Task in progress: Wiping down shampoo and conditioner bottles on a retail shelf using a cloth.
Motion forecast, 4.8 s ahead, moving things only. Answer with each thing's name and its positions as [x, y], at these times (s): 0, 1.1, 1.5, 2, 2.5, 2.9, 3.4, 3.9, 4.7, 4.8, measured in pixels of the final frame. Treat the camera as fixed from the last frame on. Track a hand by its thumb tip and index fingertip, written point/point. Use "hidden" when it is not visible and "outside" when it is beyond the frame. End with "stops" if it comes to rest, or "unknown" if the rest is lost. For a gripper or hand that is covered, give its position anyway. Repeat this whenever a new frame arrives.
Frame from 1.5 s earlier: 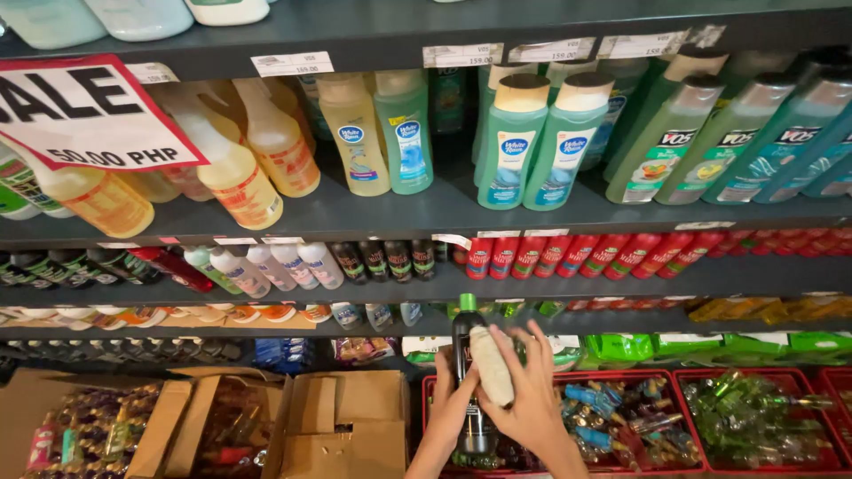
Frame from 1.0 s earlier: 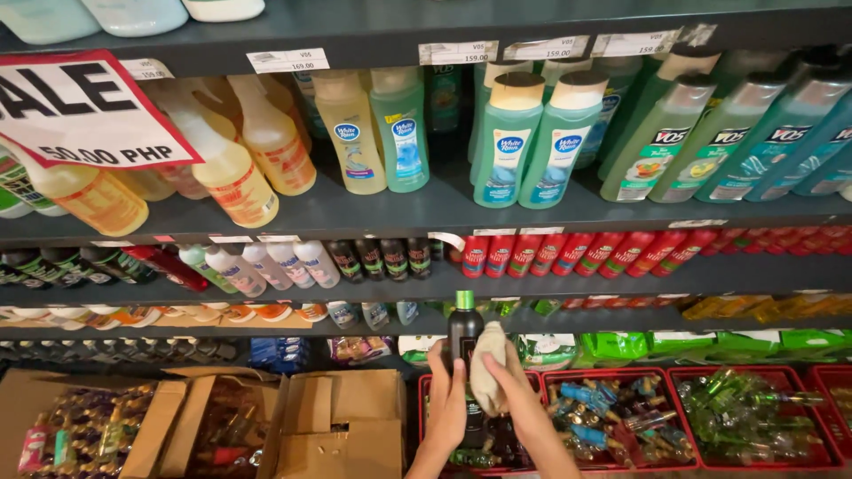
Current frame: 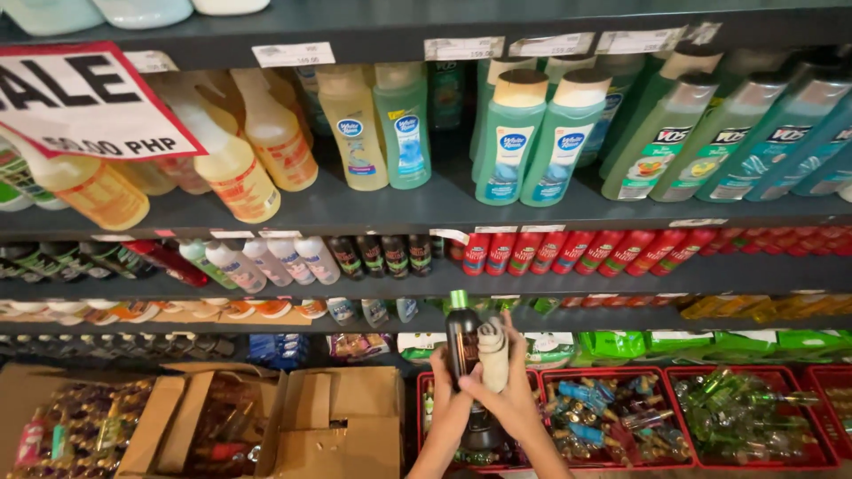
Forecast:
black bottle with green cap: [466, 369] [462, 371] [451, 369] [455, 370] [448, 368] [457, 379] [457, 385] [443, 391] [469, 375] [466, 389]
off-white cleaning cloth: [493, 355] [510, 372] [503, 358] [485, 373] [502, 349] [468, 352] [473, 358] [462, 379] [467, 446] [475, 390]
left hand: [476, 366]/[458, 344] [487, 383]/[455, 345] [473, 375]/[445, 348] [462, 392]/[439, 348] [431, 360]/[438, 346] [445, 362]/[450, 349] [438, 366]/[449, 348] [430, 366]/[454, 363] [448, 365]/[476, 370] [448, 372]/[467, 363]
right hand: [465, 376]/[501, 322] [535, 356]/[516, 347] [516, 366]/[514, 348] [499, 365]/[488, 347] [497, 359]/[522, 319] [464, 376]/[478, 329] [481, 355]/[505, 332] [480, 425]/[459, 355] [474, 467]/[457, 440] [474, 412]/[474, 372]

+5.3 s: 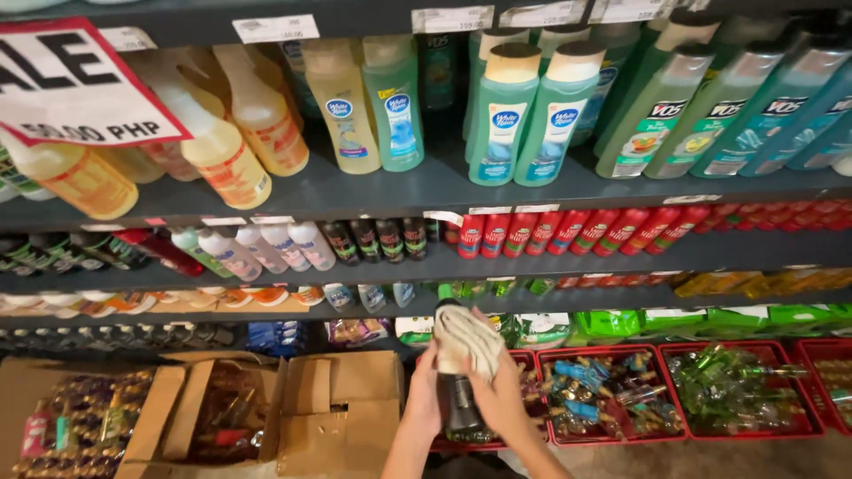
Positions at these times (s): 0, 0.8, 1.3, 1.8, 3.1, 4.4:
black bottle with green cap: [455, 373] [448, 362] [439, 362] [451, 359] stops
off-white cleaning cloth: [467, 342] [480, 350] [474, 355] [460, 360] [466, 358] [451, 419]
left hand: [432, 341]/[458, 336] [439, 356]/[438, 339] [464, 365]/[437, 340] [444, 347]/[441, 332] [466, 376]/[445, 338] [424, 353]/[445, 350]
right hand: [465, 353]/[467, 321] [461, 373]/[473, 339] [457, 393]/[467, 349] [465, 386]/[462, 332] [454, 376]/[462, 341] [458, 453]/[447, 407]

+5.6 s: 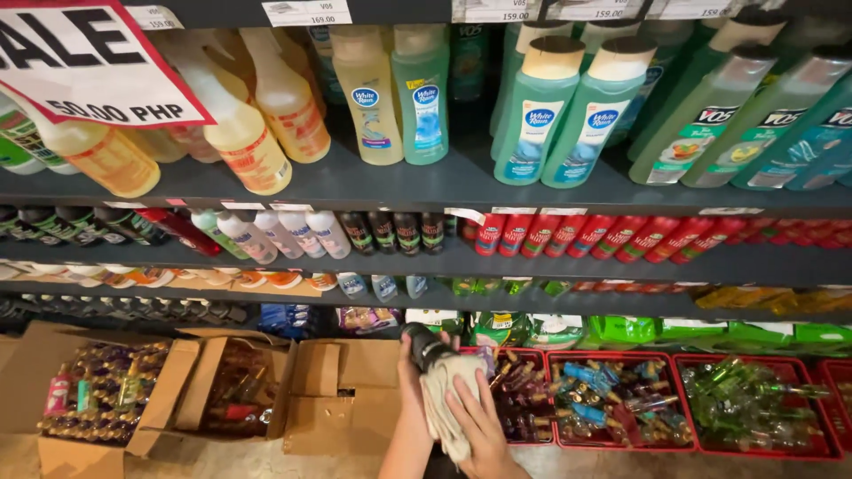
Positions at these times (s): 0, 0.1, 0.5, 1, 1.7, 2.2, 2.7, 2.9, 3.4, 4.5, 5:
black bottle with green cap: [431, 362] [433, 361] [446, 392] [469, 348] [458, 250] [457, 239] [455, 238] [459, 236] [452, 238] [460, 232] [460, 232]
off-white cleaning cloth: [453, 402] [474, 394] [453, 319] [505, 293] [489, 279] [485, 253] [482, 271] [479, 268] [476, 260] [470, 277] [476, 281]
left hand: [403, 335]/[435, 333] [406, 334]/[431, 338] [458, 367]/[444, 341] [469, 343]/[452, 325] [473, 263]/[442, 250] [469, 248]/[441, 241] [454, 250]/[448, 261] [464, 247]/[450, 257] [459, 243]/[453, 253] [433, 226]/[420, 222] [447, 228]/[430, 217]
right hand: [443, 430]/[449, 395] [477, 404]/[482, 367] [462, 334]/[453, 302] [498, 298]/[495, 293] [484, 274]/[477, 270] [478, 249]/[475, 242] [479, 268]/[475, 265] [473, 265]/[466, 263] [468, 263]/[465, 259] [479, 276]/[471, 278] [478, 284]/[476, 283]

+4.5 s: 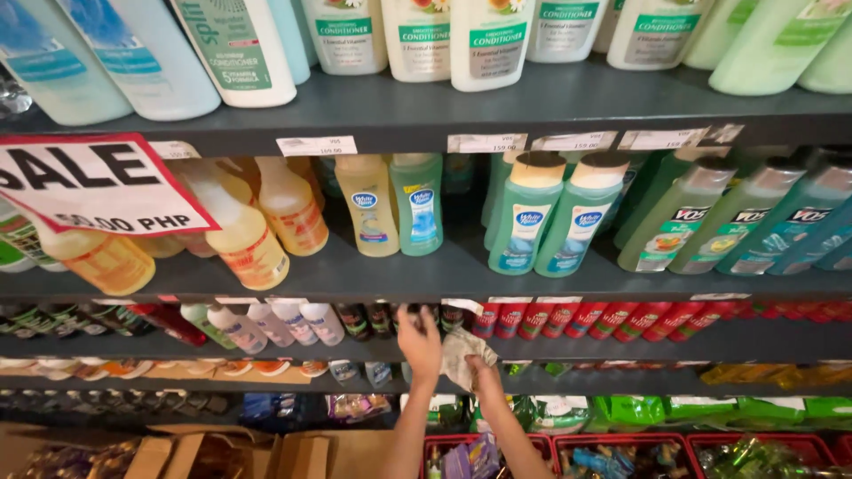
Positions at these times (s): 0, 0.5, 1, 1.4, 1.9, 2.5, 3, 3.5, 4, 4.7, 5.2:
black bottle with green cap: [429, 317] [432, 319] [405, 385] outside [451, 461] [465, 442] [458, 453] [461, 455] [461, 454] [470, 464] outside
off-white cleaning cloth: [465, 357] [471, 364] [494, 431] [496, 452] outside outside outside outside outside [485, 410] [478, 404]
left hand: [426, 309]/[412, 304] [440, 311]/[423, 299] [419, 368]/[406, 360] [420, 430]/[447, 442] [431, 443]/[467, 447] [443, 421]/[466, 424] [435, 433]/[469, 439] [444, 432]/[465, 438] [442, 426]/[475, 440] [454, 425]/[479, 434] [456, 446]/[466, 441]
right hand: [473, 356]/[466, 358] [473, 368]/[471, 366] [508, 438]/[501, 413] [498, 456]/[494, 432] outside/[446, 478] outside/[479, 435] outside outside outside [478, 439]/[489, 385] [477, 434]/[481, 384]

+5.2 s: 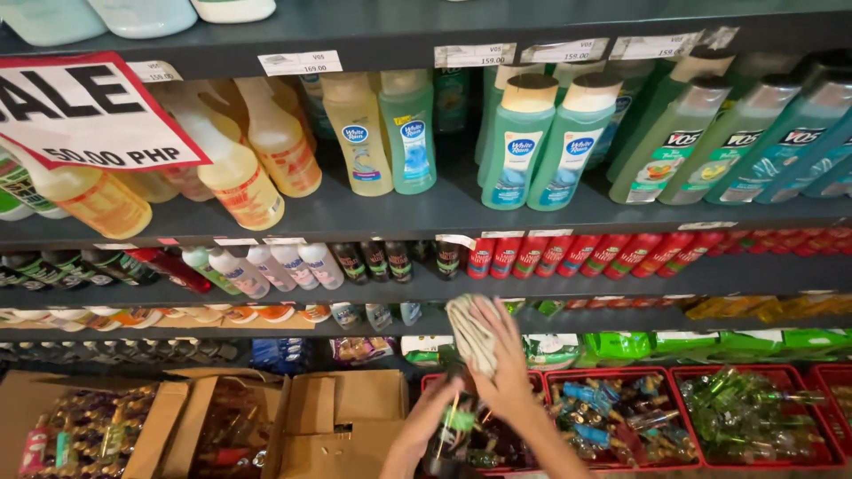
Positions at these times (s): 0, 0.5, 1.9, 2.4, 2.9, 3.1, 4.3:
black bottle with green cap: [457, 406] [442, 356] [416, 276] [419, 270] [419, 261] stops
off-white cleaning cloth: [473, 333] [473, 328] [445, 322] [447, 311] [444, 299] [445, 291] [437, 344]
left hand: [453, 377]/[463, 374] [444, 337]/[442, 328] [430, 288]/[409, 270] [429, 281]/[403, 264] [423, 270]/[411, 267] [425, 265]/[413, 263] [423, 348]/[422, 339]
right hand: [471, 360]/[475, 315] [471, 346]/[467, 335] [451, 319]/[445, 316] [445, 307]/[438, 302] [442, 294]/[437, 293] [442, 287]/[436, 285] [448, 359]/[449, 337]

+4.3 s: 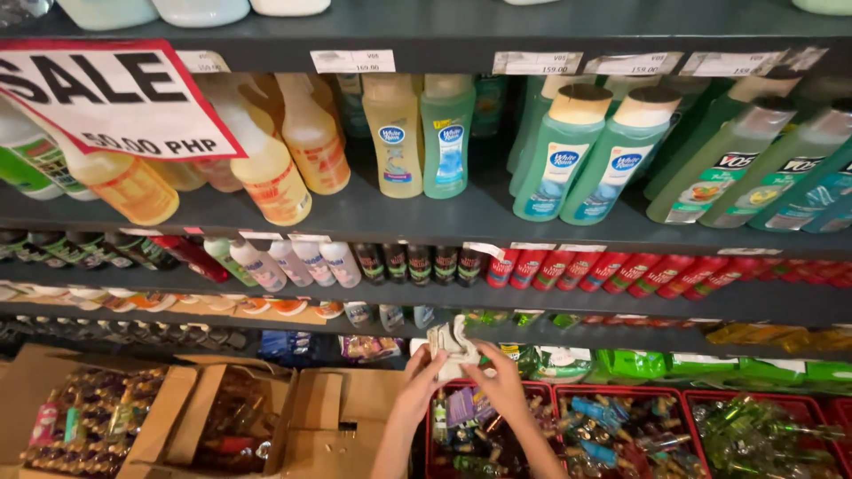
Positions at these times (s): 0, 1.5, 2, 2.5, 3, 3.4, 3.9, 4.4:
off-white cleaning cloth: [454, 350] [481, 389] [482, 399] [472, 404] [474, 389] [472, 397] [475, 421] [476, 413]
left hand: [440, 353]/[438, 343] [473, 408]/[467, 384] [485, 408]/[473, 381] [461, 376]/[463, 367] [460, 386]/[463, 362] [446, 394]/[458, 377] [462, 398]/[475, 398] [473, 396]/[482, 396]
right hand: [465, 366]/[467, 343] [504, 365]/[485, 356] [490, 373]/[480, 365] [483, 397]/[471, 394] [487, 388]/[484, 375] [474, 408]/[478, 371] [491, 418]/[480, 398] [501, 373]/[480, 381]

